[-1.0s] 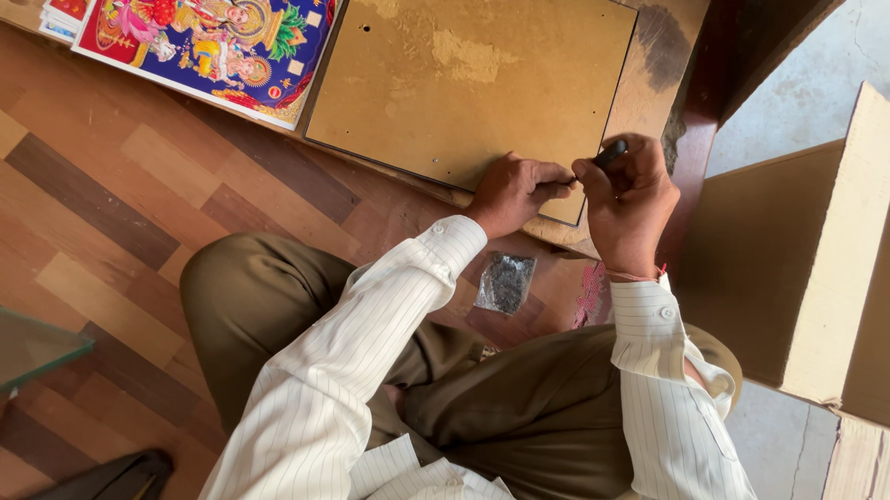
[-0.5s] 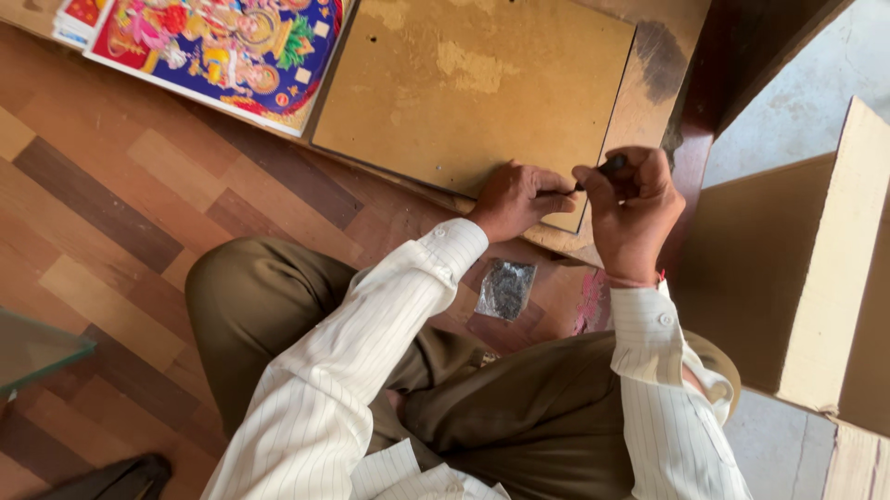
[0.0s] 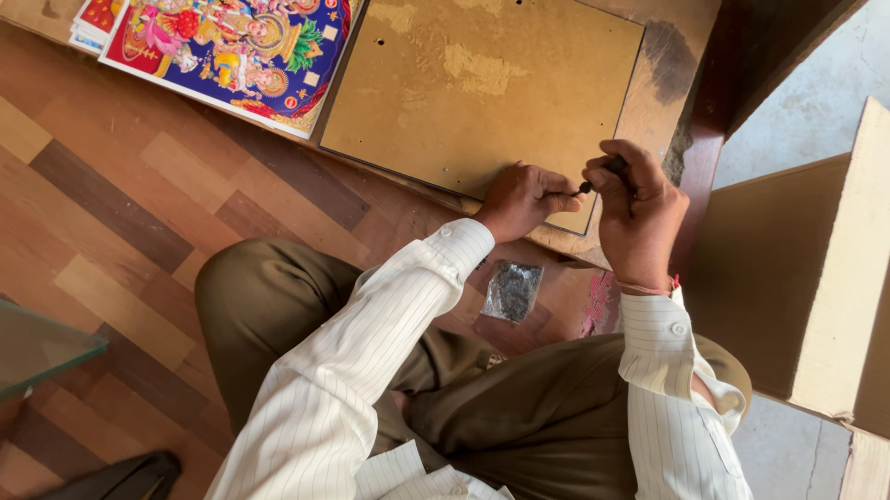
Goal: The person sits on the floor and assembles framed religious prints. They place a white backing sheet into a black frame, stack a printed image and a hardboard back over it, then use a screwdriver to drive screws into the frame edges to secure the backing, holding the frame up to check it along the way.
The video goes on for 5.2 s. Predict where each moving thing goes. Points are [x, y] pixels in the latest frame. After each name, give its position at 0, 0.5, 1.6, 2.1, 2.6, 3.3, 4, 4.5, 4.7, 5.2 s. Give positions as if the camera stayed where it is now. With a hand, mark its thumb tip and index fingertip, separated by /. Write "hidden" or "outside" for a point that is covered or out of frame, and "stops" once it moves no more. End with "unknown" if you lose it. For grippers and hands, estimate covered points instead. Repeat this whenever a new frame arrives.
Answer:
black-handled screwdriver: [604, 174] [602, 180] [598, 191] [605, 194] [606, 188] [611, 191] [613, 193] [616, 195] [609, 196] [610, 199]
right hand: [602, 168]/[606, 148] [586, 173]/[608, 173] [599, 189]/[602, 167] [598, 196]/[607, 186] [592, 186]/[609, 178] [599, 188]/[616, 182] [602, 189]/[620, 183] [602, 192]/[623, 167] [602, 193]/[617, 160] [603, 195]/[614, 170]

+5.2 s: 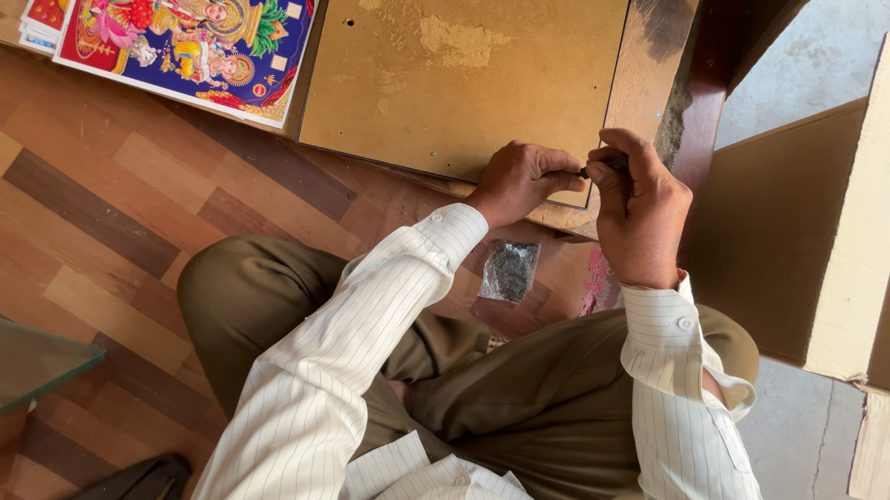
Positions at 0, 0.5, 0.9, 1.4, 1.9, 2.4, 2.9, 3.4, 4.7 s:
picture frame with brown hardboard back: [464, 68] [464, 68] [464, 68] [464, 68] [464, 68] [464, 68] [464, 68] [464, 61] [506, 56]
black-handled screwdriver: [604, 167] [611, 165] [603, 157] [602, 157] [609, 155] [607, 155] [615, 154] [604, 180] [465, 250]
left hand: [583, 184]/[580, 172] [580, 184]/[578, 172] [579, 178]/[576, 166] [574, 177]/[576, 169] [575, 179]/[578, 165] [578, 176]/[578, 163] [576, 170]/[579, 154] [335, 120]/[304, 100] [449, 180]/[442, 180]
right hand: [596, 163]/[606, 135] [593, 153]/[611, 160] [592, 160]/[599, 143] [582, 153]/[609, 147] [591, 150]/[608, 155] [600, 152]/[604, 129] [606, 148]/[620, 132] [586, 177]/[593, 182] [470, 251]/[461, 246]

